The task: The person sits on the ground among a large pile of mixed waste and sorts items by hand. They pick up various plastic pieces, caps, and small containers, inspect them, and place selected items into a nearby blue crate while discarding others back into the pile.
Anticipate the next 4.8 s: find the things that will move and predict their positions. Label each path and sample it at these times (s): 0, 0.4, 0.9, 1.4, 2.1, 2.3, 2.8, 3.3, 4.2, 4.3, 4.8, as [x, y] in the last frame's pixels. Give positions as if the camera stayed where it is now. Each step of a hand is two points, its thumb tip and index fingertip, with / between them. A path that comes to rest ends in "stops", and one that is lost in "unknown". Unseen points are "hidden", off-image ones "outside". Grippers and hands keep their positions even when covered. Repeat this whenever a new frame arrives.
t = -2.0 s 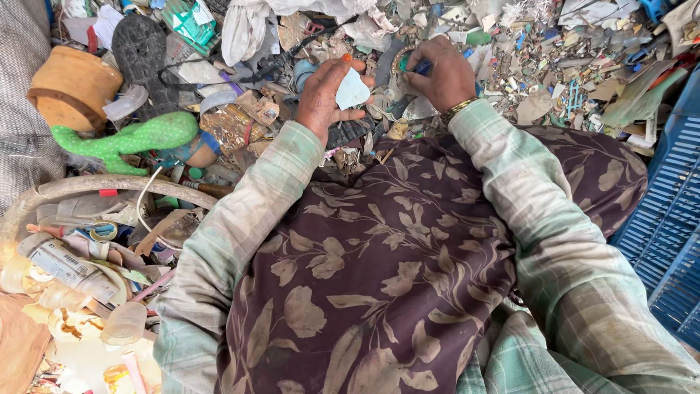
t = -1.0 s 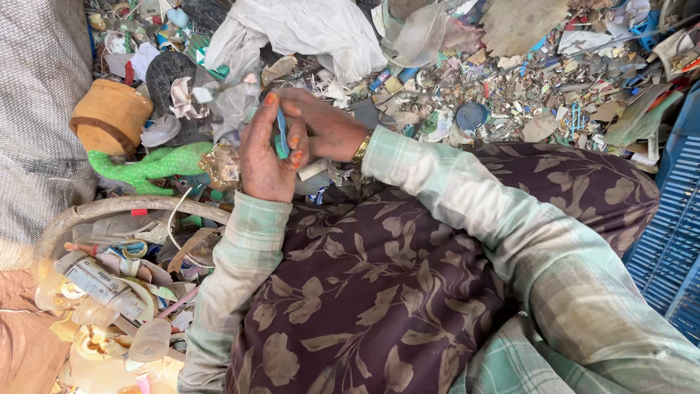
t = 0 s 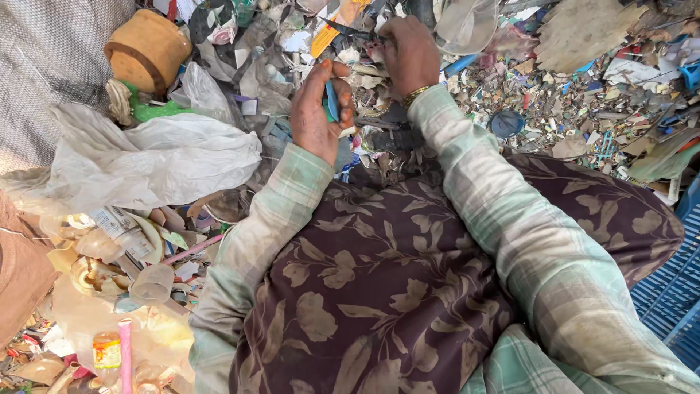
pale blue plastic shard with small caps: [330, 102] [349, 96] [329, 95] [325, 94] [344, 97] [343, 96] [303, 108] [368, 116] [375, 136] [376, 143] [367, 133]
clear plastic tub: [467, 22] [467, 22] [467, 22] [467, 22] [467, 42] [446, 47] [332, 67] [335, 67] [340, 68] [325, 89] [327, 84]
flat beige sheet: [585, 31] [585, 31] [585, 31] [585, 31] [585, 31] [585, 31] [585, 31] [585, 31] [585, 31] [585, 31] [485, 68]
green bottle cap: [402, 40] [401, 53] [317, 110] [315, 109] [329, 107] [329, 105] [292, 116] [353, 118] [367, 132] [368, 140] [361, 131]
left hand: [321, 64]/[344, 73] [329, 72]/[345, 66] [303, 73]/[322, 66] [301, 77]/[318, 67] [319, 73]/[338, 69] [316, 72]/[336, 69] [272, 75]/[298, 80] [353, 88]/[371, 88] [376, 102]/[387, 115] [380, 110]/[389, 124] [365, 102]/[376, 112]
right hand: [385, 39]/[383, 29] [409, 53]/[411, 47] [375, 69]/[369, 61] [373, 96]/[373, 77] [485, 24]/[499, 8] [412, 69]/[443, 27] [466, 17]/[469, 1] [449, 65]/[453, 42] [354, 50]/[363, 4] [345, 89]/[333, 56] [471, 78]/[502, 32]

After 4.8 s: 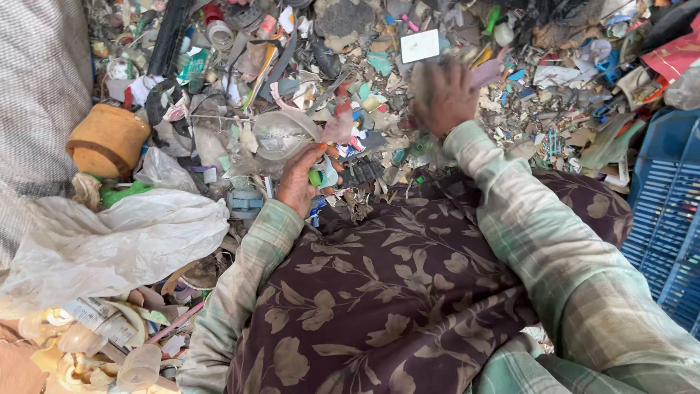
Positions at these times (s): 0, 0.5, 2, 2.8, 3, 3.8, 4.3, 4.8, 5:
flat beige sheet: [427, 93] [420, 143] stops
mauve plastic piece: [486, 72] hidden [378, 155] [370, 153] [373, 148] [356, 151] [320, 148] [299, 164] [299, 164]
teal plastic shard: [380, 62] [380, 62] [380, 62] [380, 62] [380, 62] [380, 62] [377, 66] [393, 63] [387, 111]
left hand: [319, 146]/[332, 152] [316, 137]/[332, 136] [345, 127]/[361, 124] [342, 126]/[356, 124] [343, 122]/[358, 117] [324, 116]/[351, 112] [276, 117]/[299, 105] [277, 134]/[299, 125] [279, 131]/[301, 122]
right hand: [417, 103]/[434, 59] [456, 86]/[463, 56] [470, 72]/[473, 65] [478, 59]/[486, 51] [458, 70]/[465, 69] [448, 71]/[459, 49] [389, 67]/[375, 51] [398, 60]/[402, 53] [386, 104]/[395, 100]

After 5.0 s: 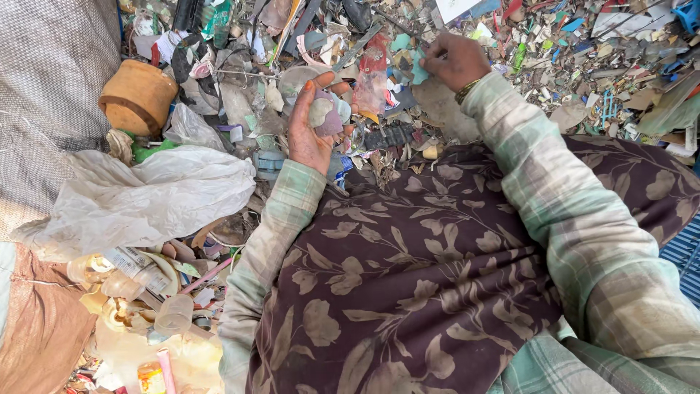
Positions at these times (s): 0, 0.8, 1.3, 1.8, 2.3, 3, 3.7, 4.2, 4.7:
mauve plastic piece: [328, 115] [327, 117] [345, 105] [334, 96] [323, 87] [332, 83] hidden hidden hidden
teal plastic shard: [420, 68] [399, 48] [421, 37] [347, 113] [327, 107] [337, 103] [348, 59] hidden hidden
left hand: [306, 87]/[329, 77] [305, 90]/[331, 82] [318, 80]/[345, 69] [312, 80]/[335, 62] [287, 82]/[301, 61] [298, 77]/[314, 59] [371, 46]/[343, 12] [372, 43]/[393, 30] [377, 51]/[390, 36]
right hand: [419, 60]/[429, 55] [396, 57]/[388, 24] [404, 47]/[400, 32] [386, 81]/[349, 57] [377, 106]/[362, 86] [382, 59]/[365, 53] [384, 39]/[380, 28] unknown

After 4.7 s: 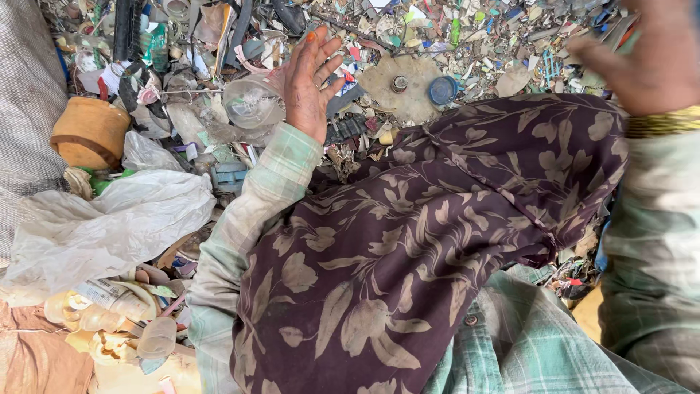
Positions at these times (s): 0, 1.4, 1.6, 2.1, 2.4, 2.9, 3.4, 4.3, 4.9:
white rectangular plate: hidden outside [354, 18] [318, 56] [318, 56] [318, 56] hidden hidden hidden
blue flat plastic piece: hidden hidden outside outside outside outside outside outside [370, 26]
small cream cap with plastic bits: hidden [325, 114] [315, 110] [237, 123] [272, 139] [289, 142] [292, 147] [297, 135] [296, 133]
left hand: [307, 45]/[322, 30] [324, 69]/[340, 91] [310, 63]/[324, 88] [187, 81]/[221, 96] [249, 93]/[272, 111] [277, 99]/[296, 107] [276, 99]/[303, 102] [288, 95]/[302, 104] [286, 97]/[304, 95]
right hand: [514, 63]/[535, 2] [386, 15]/outside [349, 61]/[361, 18] [368, 24]/[369, 20] unknown

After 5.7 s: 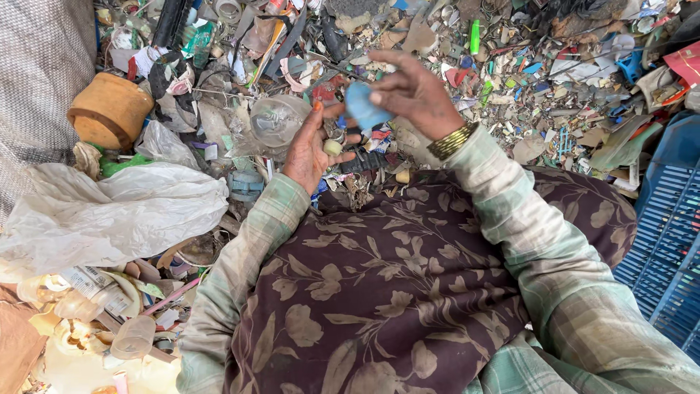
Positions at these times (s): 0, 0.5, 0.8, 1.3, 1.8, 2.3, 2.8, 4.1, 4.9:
blue flat plastic piece: [366, 105] [324, 143] [321, 145] [330, 141] [325, 141] [323, 143] [352, 147] [349, 130] [325, 117]
round white cap: hidden hidden hidden hidden hidden hidden hidden [330, 168] [318, 159]
tan plastic shard: hidden hidden hidden hidden hidden hidden hidden [328, 134] [304, 122]
left hand: [312, 107]/[342, 109] [314, 117]/[336, 118] [312, 118]/[333, 118] [317, 112]/[339, 109] [315, 114]/[335, 110] [316, 116]/[335, 113] [330, 109]/[349, 108] [340, 144]/[351, 119] [320, 131]/[327, 101]
right hand: [379, 96]/[382, 55] [407, 8]/outside [409, 61]/[411, 39] [443, 79]/[459, 51] [439, 39]/[447, 17] [431, 65]/[426, 53] [342, 150]/[338, 135] [406, 31]/outside [416, 56]/[413, 39]

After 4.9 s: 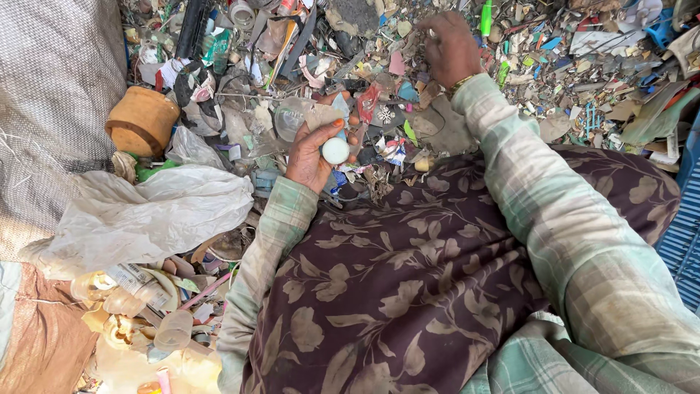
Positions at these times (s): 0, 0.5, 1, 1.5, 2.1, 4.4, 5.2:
blue flat plastic piece: [340, 106] [335, 106] [340, 105] [342, 107] [362, 60] hidden hidden
round white cap: [336, 151] [334, 148] [338, 147] [341, 146] [374, 113] hidden hidden
tan plastic shard: [320, 116] [318, 117] [322, 114] [327, 117] [357, 80] hidden hidden
pink plastic shard: [397, 62] [396, 64] [399, 62] [416, 52] hidden hidden hidden
black rag bundle: hidden hidden hidden hidden hidden outside [595, 38]
left hand: [336, 122]/[341, 94] [332, 123]/[336, 93] [336, 122]/[343, 95] [339, 122]/[344, 99] [366, 85]/[358, 61] [329, 118]/[338, 99] [325, 123]/[339, 103]
right hand: [427, 43]/[423, 26] [394, 75]/[396, 51] [399, 79]/[393, 44] [419, 43]/[412, 35] [380, 66]/[363, 68] outside [638, 23]/outside

